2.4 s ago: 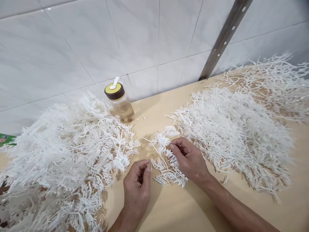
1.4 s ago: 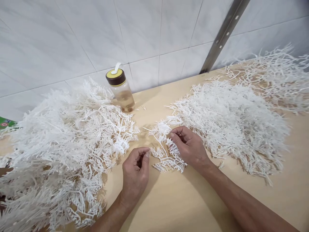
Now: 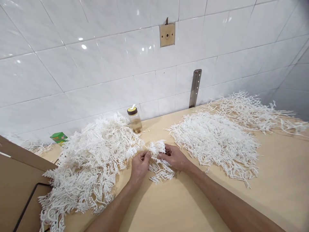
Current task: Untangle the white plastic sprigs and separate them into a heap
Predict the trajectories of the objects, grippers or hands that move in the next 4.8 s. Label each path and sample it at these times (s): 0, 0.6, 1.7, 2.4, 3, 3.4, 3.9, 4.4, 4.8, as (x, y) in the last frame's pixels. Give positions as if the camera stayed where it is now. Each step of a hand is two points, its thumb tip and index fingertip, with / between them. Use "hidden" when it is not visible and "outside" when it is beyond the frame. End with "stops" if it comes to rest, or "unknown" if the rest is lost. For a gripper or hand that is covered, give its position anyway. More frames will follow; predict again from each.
white plastic sprig: (158, 160) (154, 164) (153, 160) (155, 154) (154, 158) (154, 157) (160, 159) (161, 157) (161, 156)
left hand: (151, 152)/(152, 155) (148, 150)/(147, 155) (149, 150)/(145, 159) (152, 144)/(149, 154) (148, 143)/(147, 153) (146, 143)/(147, 146) (157, 154)/(159, 153) (160, 157)/(158, 157) (157, 155)/(159, 154)
right hand: (158, 155)/(160, 154) (161, 152)/(162, 153) (159, 150)/(159, 153) (165, 146)/(165, 146) (161, 149)/(161, 151) (159, 155)/(159, 155) (161, 147)/(163, 152) (160, 148)/(162, 151) (163, 146)/(166, 153)

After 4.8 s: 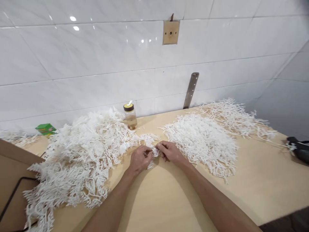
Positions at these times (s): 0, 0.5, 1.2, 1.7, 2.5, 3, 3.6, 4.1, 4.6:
white plastic sprig: (154, 155) (151, 156) (149, 151) (149, 149) (148, 149) (149, 153) (147, 154) (149, 150) (151, 151)
left hand: (149, 153)/(152, 152) (149, 150)/(150, 152) (149, 151)/(147, 150) (146, 152)/(148, 153) (146, 147)/(143, 154) (148, 148)/(142, 157) (146, 146)/(143, 152) (146, 151)/(147, 153) (146, 151)/(149, 154)
right hand: (157, 145)/(158, 152) (155, 150)/(155, 149) (153, 147)/(154, 148) (154, 147)/(153, 149) (153, 148)/(153, 149) (154, 149)/(152, 148) (152, 154)/(149, 155) (157, 145)/(156, 146) (154, 147)/(156, 152)

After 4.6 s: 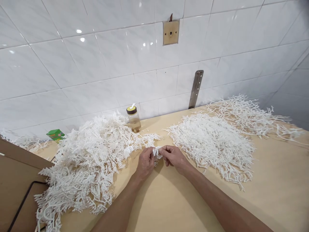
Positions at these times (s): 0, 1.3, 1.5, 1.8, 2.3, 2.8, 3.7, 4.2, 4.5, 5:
right hand: (159, 149)/(162, 155) (182, 137)/(179, 134) (164, 147)/(163, 151) (161, 149)/(163, 154) (160, 151)/(161, 154) (160, 153)/(160, 153) (171, 146)/(172, 147) (162, 146)/(164, 148) (160, 152)/(159, 154) (162, 152)/(160, 154)

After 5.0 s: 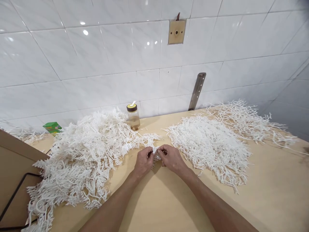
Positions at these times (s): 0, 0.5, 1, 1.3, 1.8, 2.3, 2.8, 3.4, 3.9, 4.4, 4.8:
white plastic sprig: (155, 156) (158, 154) (158, 155) (156, 158) (155, 161) stops
left hand: (153, 154)/(150, 158) (154, 153)/(155, 156) (156, 152)/(158, 154) (154, 151)/(155, 156) (155, 151)/(157, 156) (156, 152)/(156, 157) (157, 153)/(157, 158) (156, 151)/(154, 157) stops
right hand: (159, 151)/(158, 153) (175, 141)/(175, 142) (162, 147)/(161, 150) (161, 150)/(160, 152) (160, 150)/(158, 152) (161, 150)/(160, 153) (168, 144)/(166, 147) (166, 144)/(164, 145) (161, 149)/(158, 151) (161, 151)/(159, 152) (181, 139)/(180, 141)

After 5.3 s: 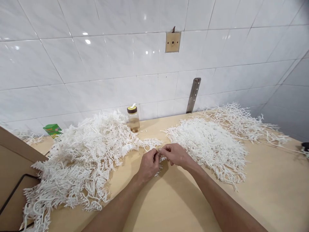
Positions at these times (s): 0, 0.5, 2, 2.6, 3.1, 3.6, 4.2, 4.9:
white plastic sprig: (161, 160) (161, 160) (160, 154) (158, 155) (157, 158) (157, 156) (157, 157) (157, 159)
left hand: (159, 154)/(159, 160) (158, 155)/(159, 160) (157, 153)/(157, 149) (158, 148)/(156, 156) (161, 150)/(157, 155) (157, 150)/(154, 152) (160, 149)/(154, 158) (161, 152)/(155, 158)
right hand: (159, 148)/(163, 158) (164, 151)/(163, 158) (165, 145)/(163, 146) (163, 148)/(162, 149) (162, 148)/(161, 149) (163, 150)/(162, 152) (164, 150)/(164, 155) (165, 151)/(164, 155)

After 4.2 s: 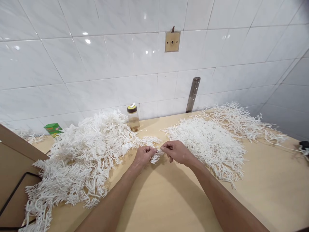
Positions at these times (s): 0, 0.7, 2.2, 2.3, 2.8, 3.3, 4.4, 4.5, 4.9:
right hand: (163, 149)/(164, 154) (164, 149)/(163, 154) (162, 150)/(160, 151) (161, 149)/(160, 151) (181, 139)/(179, 138) (159, 146)/(157, 147) (179, 139)/(178, 139) (182, 138)/(181, 137) (160, 145)/(157, 146)

